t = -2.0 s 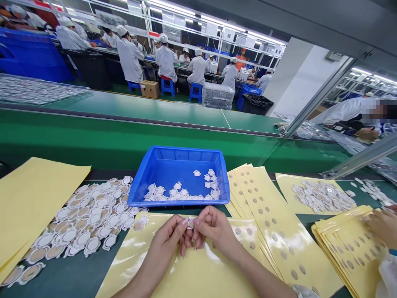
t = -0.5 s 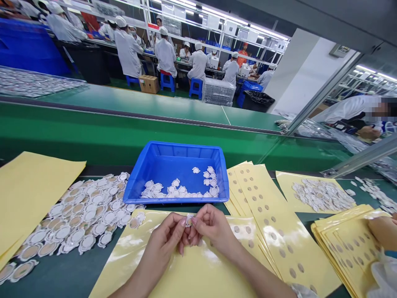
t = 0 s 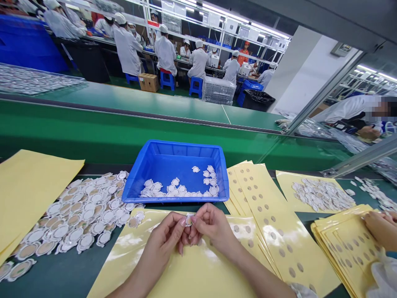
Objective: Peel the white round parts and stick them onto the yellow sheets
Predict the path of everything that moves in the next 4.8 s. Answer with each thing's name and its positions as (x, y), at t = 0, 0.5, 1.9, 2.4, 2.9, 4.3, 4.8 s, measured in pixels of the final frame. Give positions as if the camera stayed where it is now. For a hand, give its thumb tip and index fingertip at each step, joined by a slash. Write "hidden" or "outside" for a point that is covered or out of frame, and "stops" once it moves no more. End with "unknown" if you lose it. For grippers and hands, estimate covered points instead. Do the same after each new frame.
left hand: (188, 218)/(188, 233) (189, 218)/(189, 231) (191, 219)/(189, 233) (185, 217)/(186, 229) (191, 217)/(190, 232) (202, 250)/(203, 220) (195, 237)/(196, 219)
right hand: (191, 216)/(196, 221) (190, 216)/(196, 220) (189, 216)/(196, 222) (187, 220)/(196, 212) (191, 213)/(193, 222) (207, 206)/(207, 223) (194, 224)/(198, 226)

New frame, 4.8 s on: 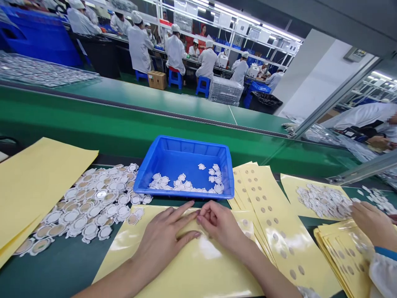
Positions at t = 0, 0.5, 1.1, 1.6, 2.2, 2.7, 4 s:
white round plastic part: hidden hidden hidden hidden hidden (182, 178) (193, 213)
left hand: (198, 231)/(200, 214) (198, 230)/(199, 212) (197, 227)/(202, 219) (195, 223)/(199, 216) (190, 224)/(193, 219) (177, 175)/(185, 180) (197, 213)/(199, 224)
right hand: (199, 218)/(202, 220) (199, 224)/(199, 218) (198, 223)/(200, 223) (199, 222)/(198, 220) (193, 228)/(202, 225) (196, 230)/(203, 223) (195, 209)/(201, 217)

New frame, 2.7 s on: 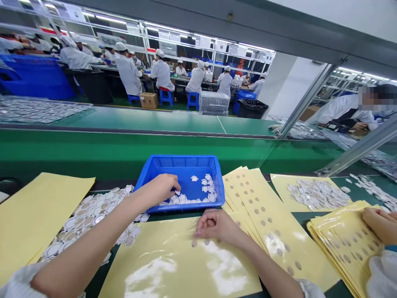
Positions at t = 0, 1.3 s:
white round plastic part: (177, 192) (188, 225)
left hand: (172, 190)/(180, 193) (190, 223)/(195, 234)
right hand: (191, 240)/(199, 232) (190, 220)/(197, 227)

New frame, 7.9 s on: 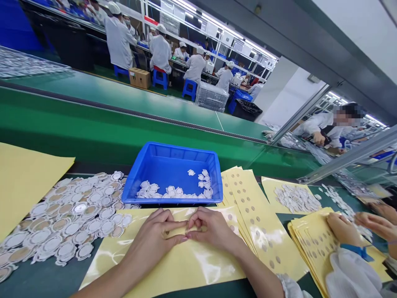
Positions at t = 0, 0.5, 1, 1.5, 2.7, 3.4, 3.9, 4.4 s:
glossy yellow sticker sheet: (171, 248) (171, 248) (170, 247) (165, 254) stops
left hand: (187, 235)/(188, 222) (185, 229)/(190, 223) (183, 228)/(187, 230) (180, 227)/(185, 220) (179, 227)/(177, 217) (187, 232)/(187, 216) stops
right hand: (187, 238)/(190, 230) (186, 234)/(188, 226) (186, 231)/(189, 228) (186, 226)/(192, 224) (192, 220)/(193, 218) (187, 219)/(191, 223) stops

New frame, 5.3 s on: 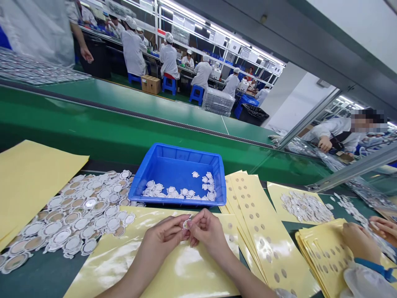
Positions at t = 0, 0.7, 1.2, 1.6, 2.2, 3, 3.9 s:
white round plastic part: (186, 224) (186, 225) (184, 225) (186, 233) (68, 222) hidden hidden
glossy yellow sticker sheet: (165, 252) (165, 252) (165, 252) (165, 252) (165, 252) (170, 282) (231, 236)
left hand: (191, 232)/(190, 218) (191, 231)/(190, 217) (189, 232)/(190, 218) (191, 239)/(193, 221) (85, 224)/(96, 213) (120, 241)/(127, 223) (199, 248)/(201, 227)
right hand: (188, 220)/(193, 226) (186, 220)/(193, 226) (186, 222)/(193, 226) (186, 224)/(189, 231) (185, 226)/(188, 232) (182, 243)/(186, 245) (201, 221)/(199, 229)

